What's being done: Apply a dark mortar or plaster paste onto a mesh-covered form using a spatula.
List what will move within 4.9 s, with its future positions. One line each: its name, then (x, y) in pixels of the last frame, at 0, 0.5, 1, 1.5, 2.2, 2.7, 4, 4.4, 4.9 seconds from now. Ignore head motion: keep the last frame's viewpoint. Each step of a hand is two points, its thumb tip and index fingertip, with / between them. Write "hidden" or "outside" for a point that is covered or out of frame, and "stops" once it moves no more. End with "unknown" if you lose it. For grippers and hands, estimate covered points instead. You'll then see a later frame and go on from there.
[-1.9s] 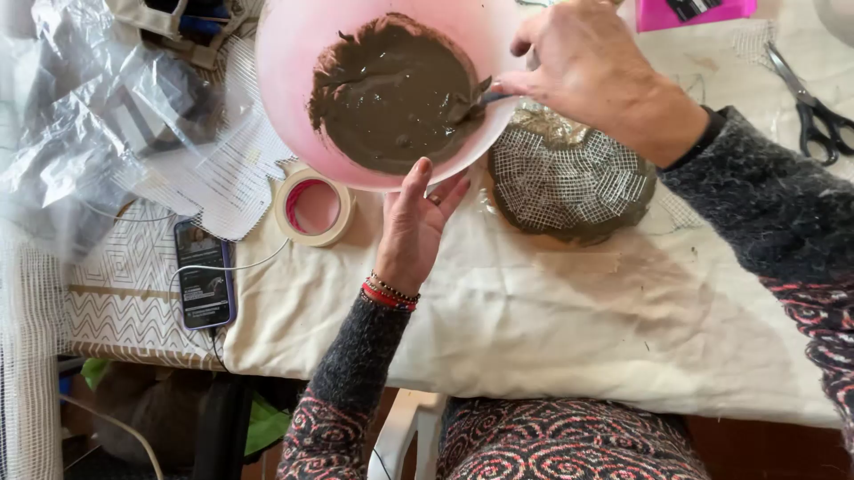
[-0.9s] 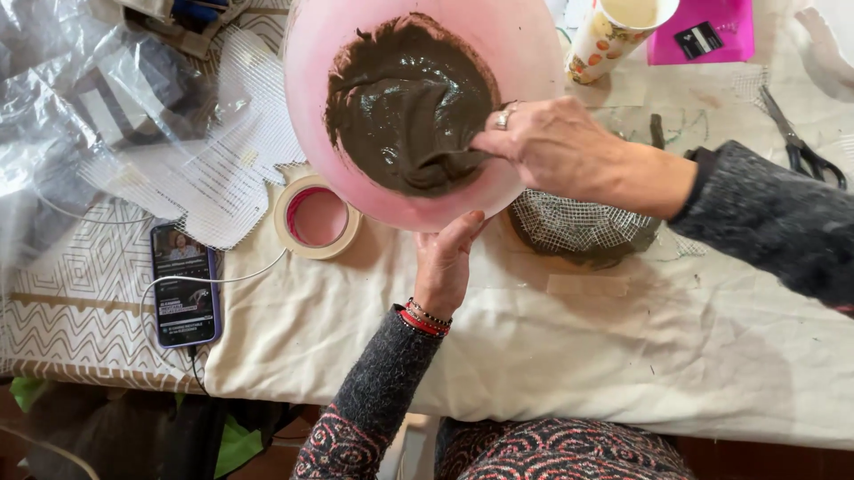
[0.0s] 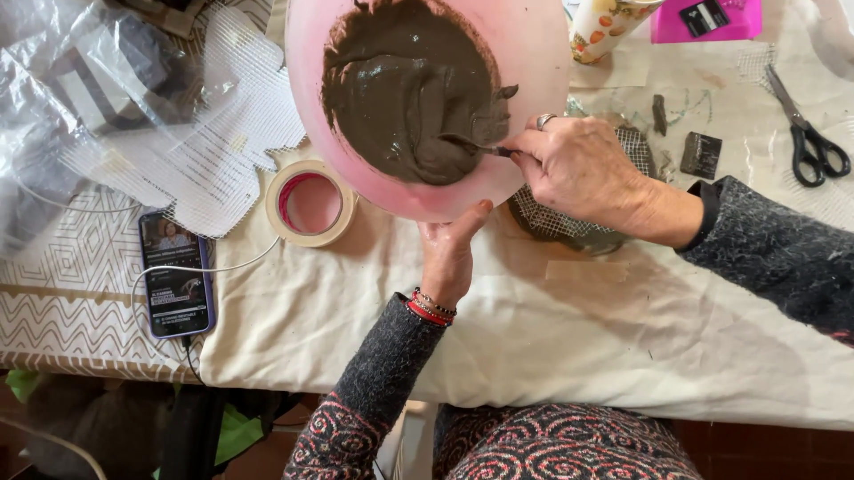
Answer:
pink plastic mixing bowl: (427, 83) (444, 85) (430, 84) (430, 86) (398, 101) (402, 110) stops
metal spoon with dark handle: (494, 149) (477, 172) (519, 129) (535, 113) (647, 214) stops
left hand: (484, 208)/(473, 182) (495, 210)/(487, 186) (485, 207)/(466, 174) (482, 206)/(466, 169) (444, 189)/(418, 160) stops
right hand: (519, 154)/(508, 150) (510, 179)/(493, 174) (546, 145)/(533, 130) (571, 130)/(556, 125) (667, 236)/(669, 218) stops

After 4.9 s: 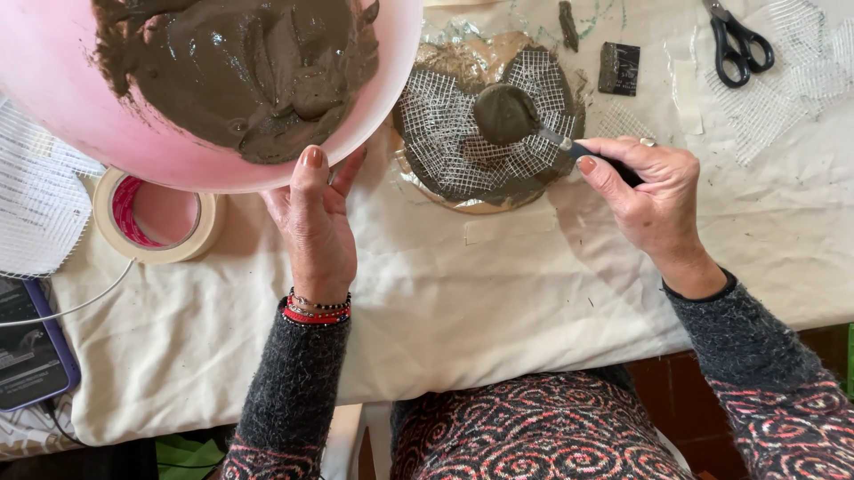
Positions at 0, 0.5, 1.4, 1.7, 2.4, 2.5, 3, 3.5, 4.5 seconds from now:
pink plastic mixing bowl: (213, 53) (215, 54) (202, 56) (201, 60) (200, 57) stops
metal spoon with dark handle: (560, 140) (560, 141) (523, 135) (525, 133) (526, 134) (526, 135) (520, 141) (513, 145) (521, 137)
right hand: (584, 161)/(581, 145) (581, 163)/(577, 145) (544, 158)/(545, 135) (544, 154)/(548, 134) (545, 157)/(550, 135) (546, 157)/(551, 135) (541, 156)/(543, 140) (534, 163)/(536, 146) (540, 157)/(543, 137)

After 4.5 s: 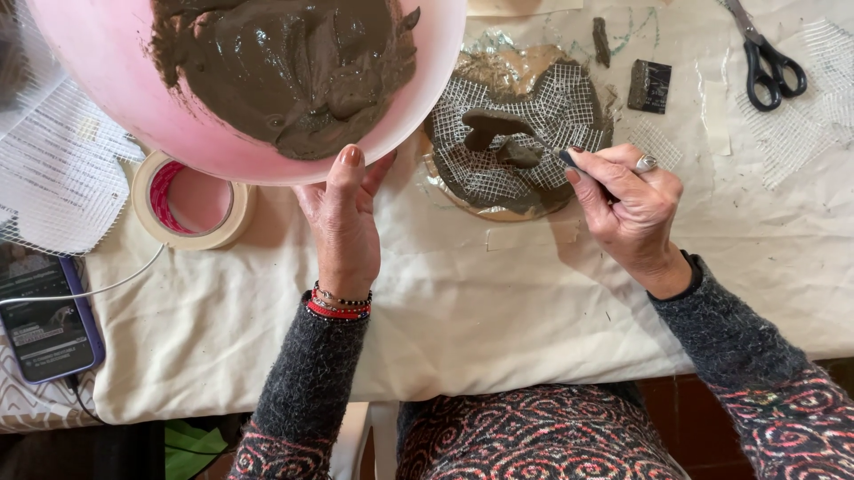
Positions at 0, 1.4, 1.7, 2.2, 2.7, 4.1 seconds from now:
pink plastic mixing bowl: (251, 51) (260, 35) (257, 26) (268, 25) stops
metal spoon with dark handle: (550, 148) (548, 82) (593, 60) (620, 145) stops
left hand: (349, 153)/(313, 116) (370, 157)/(341, 121) (359, 155)/(323, 120) (354, 159)/(331, 123) (351, 158)/(317, 110) (352, 156)/(323, 117)
right hand: (568, 168)/(573, 149) (593, 106)/(584, 88) (619, 107)/(607, 79) (633, 174)/(639, 159) (644, 171)/(650, 155) (642, 177)/(648, 165)

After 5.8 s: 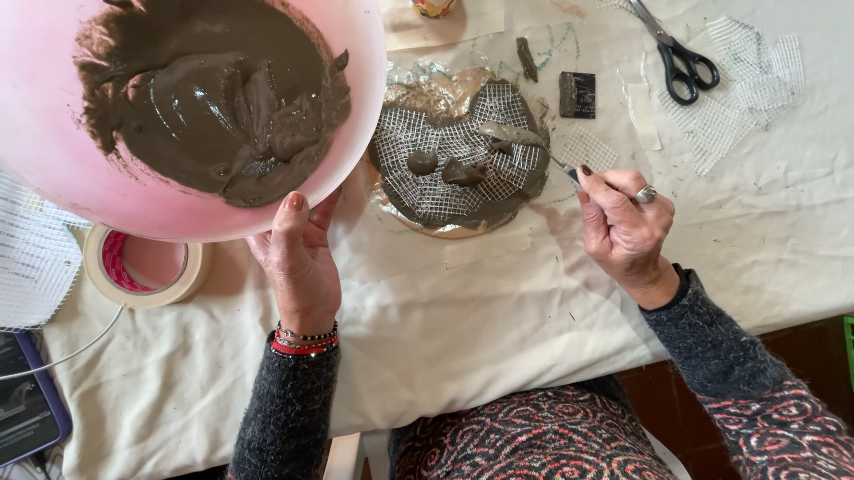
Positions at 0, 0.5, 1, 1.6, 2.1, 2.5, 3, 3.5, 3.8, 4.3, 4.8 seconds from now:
pink plastic mixing bowl: (187, 85) (182, 86) (181, 87) (179, 87) (177, 85) (179, 91) (172, 86) (214, 86) (229, 87) (221, 85) (183, 82)
metal spoon with dark handle: (558, 163) (531, 169) (542, 165) (545, 172) (547, 174) (545, 172) (528, 148) (465, 107) (338, 113) (346, 172) (490, 100)
left hand: (293, 200)/(259, 160) (295, 200)/(258, 162) (295, 199)/(257, 163) (293, 200)/(258, 160) (292, 202)/(255, 164) (298, 204)/(260, 165) (307, 197)/(285, 168) (342, 204)/(300, 175) (345, 202)/(304, 172) (349, 192)/(311, 171) (309, 197)/(261, 165)
right hand: (582, 181)/(583, 171) (558, 191)/(554, 174) (565, 189)/(561, 174) (569, 196)/(565, 182) (570, 196)/(567, 185) (574, 199)/(572, 185) (584, 160)/(557, 169) (509, 135)/(493, 112) (384, 118)/(356, 106) (388, 163)/(373, 156) (539, 115)/(518, 107)

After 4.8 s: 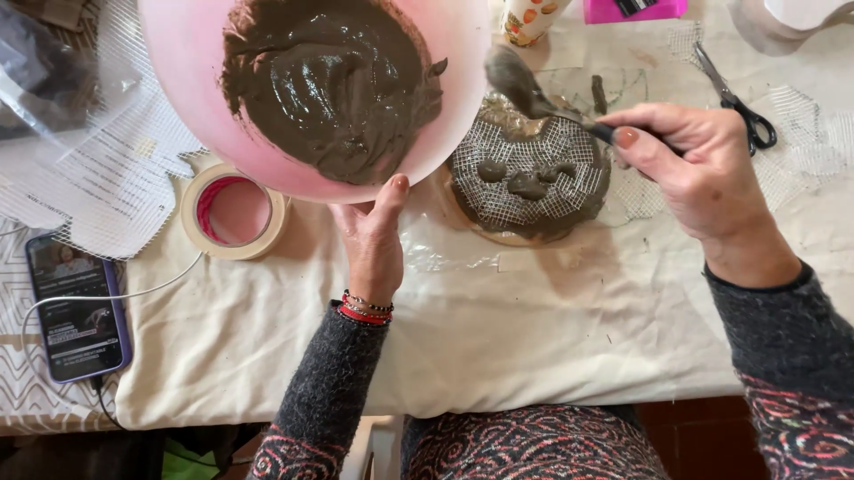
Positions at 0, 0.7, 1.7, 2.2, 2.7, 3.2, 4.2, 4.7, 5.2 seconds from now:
pink plastic mixing bowl: (315, 67) (309, 69) (313, 74) (315, 77) (305, 68) (307, 71) (348, 67) (305, 58) (312, 57)
metal spoon with dark handle: (576, 120) (540, 159) (535, 167) (540, 173) (564, 193) (605, 156) (398, 156) (649, 134) (624, 170)
left hand: (396, 182)/(354, 149) (391, 180)/(353, 146) (392, 181)/(349, 145) (392, 180)/(350, 145) (392, 181)/(353, 147) (398, 184)/(362, 147) (423, 178)/(385, 151) (392, 182)/(357, 149) (390, 182)/(359, 150)
right hand: (620, 139)/(601, 130) (566, 182)/(563, 164) (557, 188)/(551, 173) (560, 197)/(557, 182) (583, 215)/(582, 199) (641, 180)/(624, 173) (427, 157)/(415, 148) (679, 156)/(672, 144) (641, 192)/(646, 175)

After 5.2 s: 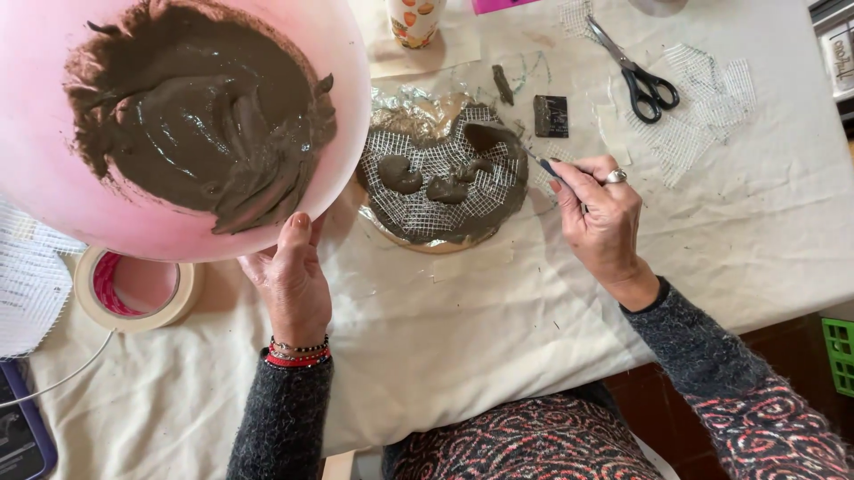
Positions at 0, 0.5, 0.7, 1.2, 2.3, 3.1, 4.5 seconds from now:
pink plastic mixing bowl: (173, 104) (165, 101) (164, 102) (152, 111) (183, 72) (147, 130) (147, 130)
metal spoon with dark handle: (536, 157) (541, 149) (548, 148) (486, 127) (304, 163) stops
small black plastic card scraper: (551, 116) (551, 116) (551, 116) (551, 116) (543, 113) (573, 89) (410, 206)
left hand: (296, 219)/(258, 190) (297, 219)/(255, 187) (298, 219)/(256, 189) (301, 219)/(251, 186) (269, 224)/(232, 181) (357, 228)/(356, 207) (372, 242)/(373, 221)
right hand: (553, 179)/(554, 162) (559, 174)/(557, 156) (565, 172)/(564, 155) (530, 136)/(521, 118) (559, 129)/(561, 83) (589, 84)/(600, 76) (437, 233)/(417, 219)

